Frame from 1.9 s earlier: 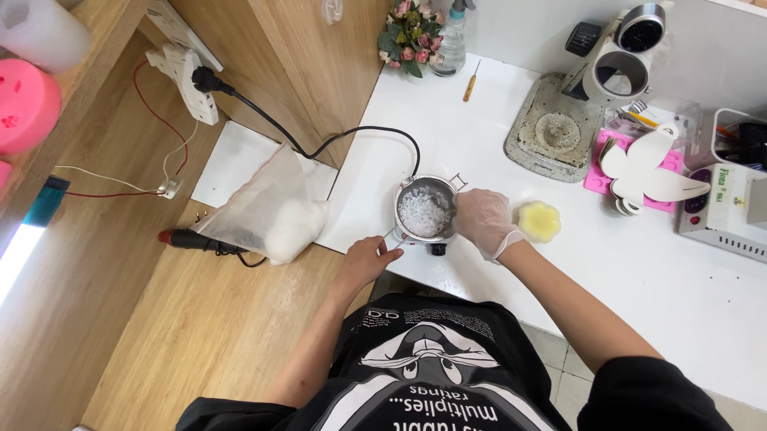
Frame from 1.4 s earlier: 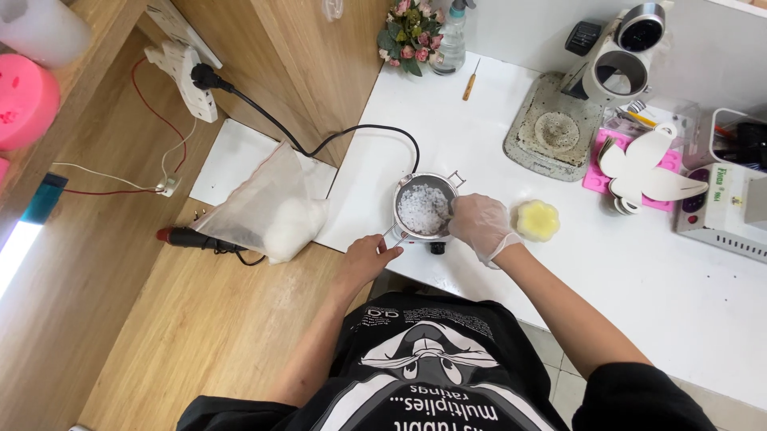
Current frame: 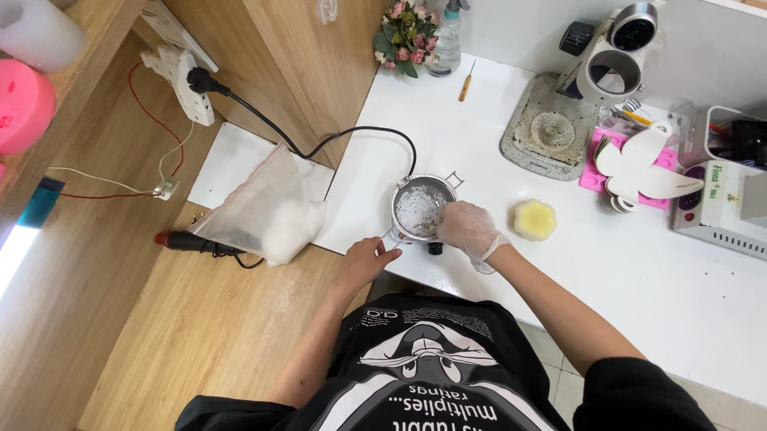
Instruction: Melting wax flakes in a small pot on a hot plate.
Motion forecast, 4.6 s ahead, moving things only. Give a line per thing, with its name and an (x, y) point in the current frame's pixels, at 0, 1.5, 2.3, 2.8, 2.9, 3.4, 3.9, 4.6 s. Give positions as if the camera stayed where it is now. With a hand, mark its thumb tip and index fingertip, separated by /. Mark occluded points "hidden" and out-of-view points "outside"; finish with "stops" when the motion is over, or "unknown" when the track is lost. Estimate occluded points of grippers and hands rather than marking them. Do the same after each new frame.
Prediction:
gold metal stirring spoon: (436, 220) (443, 191) (450, 198) (434, 217) (444, 203) (433, 220) (430, 226) (432, 209)
right hand: (447, 227)/(451, 227) (458, 194)/(460, 194) (461, 204)/(468, 202) (451, 218)/(456, 217) (453, 208)/(462, 207) (446, 223)/(451, 220) (447, 225)/(447, 223) (442, 212)/(450, 210)

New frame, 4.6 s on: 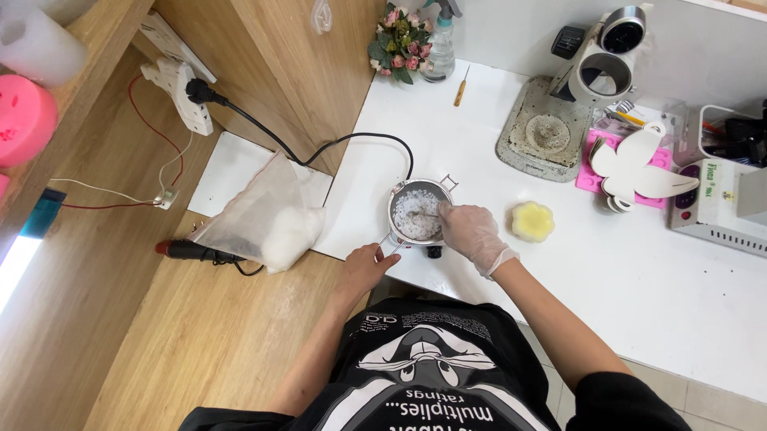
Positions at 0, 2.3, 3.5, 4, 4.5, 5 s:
gold metal stirring spoon: (430, 215) (439, 225) (431, 228) (448, 216) (442, 225) (442, 225)
left hand: (398, 257)/(378, 265) (431, 395)/(449, 389) unknown
right hand: (440, 218)/(448, 215) (452, 228)/(445, 223) (448, 229)/(439, 228) (458, 224)/(453, 216) (474, 219)/(484, 201) (436, 258)/(430, 263)

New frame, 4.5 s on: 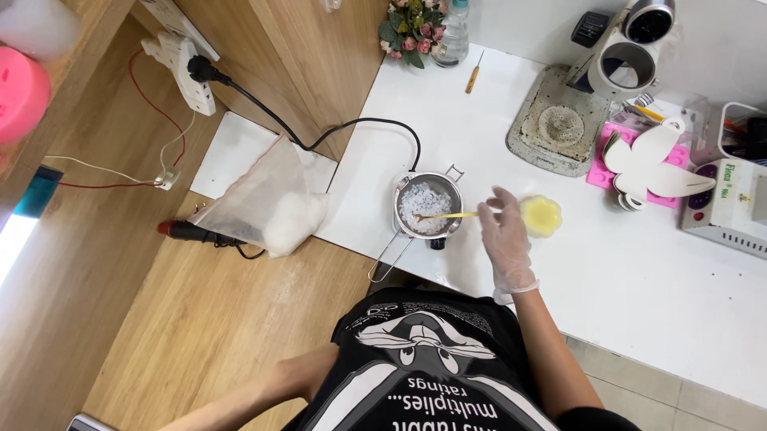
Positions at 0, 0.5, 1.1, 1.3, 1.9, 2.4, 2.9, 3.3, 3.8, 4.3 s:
gold metal stirring spoon: (448, 215) (448, 215) (448, 215) (447, 208) (454, 197) (447, 203) (442, 220) (462, 205) (446, 218) (445, 204)
left hand: (347, 403)/(351, 381) (358, 412)/(378, 376) (354, 411)/(377, 370) stops
right hand: (482, 209)/(493, 191) (441, 247)/(435, 251) (480, 228)/(487, 210) (471, 202)/(468, 195) (461, 207)/(456, 201) (459, 210)/(453, 207) (455, 216)/(449, 214) (468, 204)/(467, 201) (457, 213)/(455, 215) (459, 214)/(455, 209)

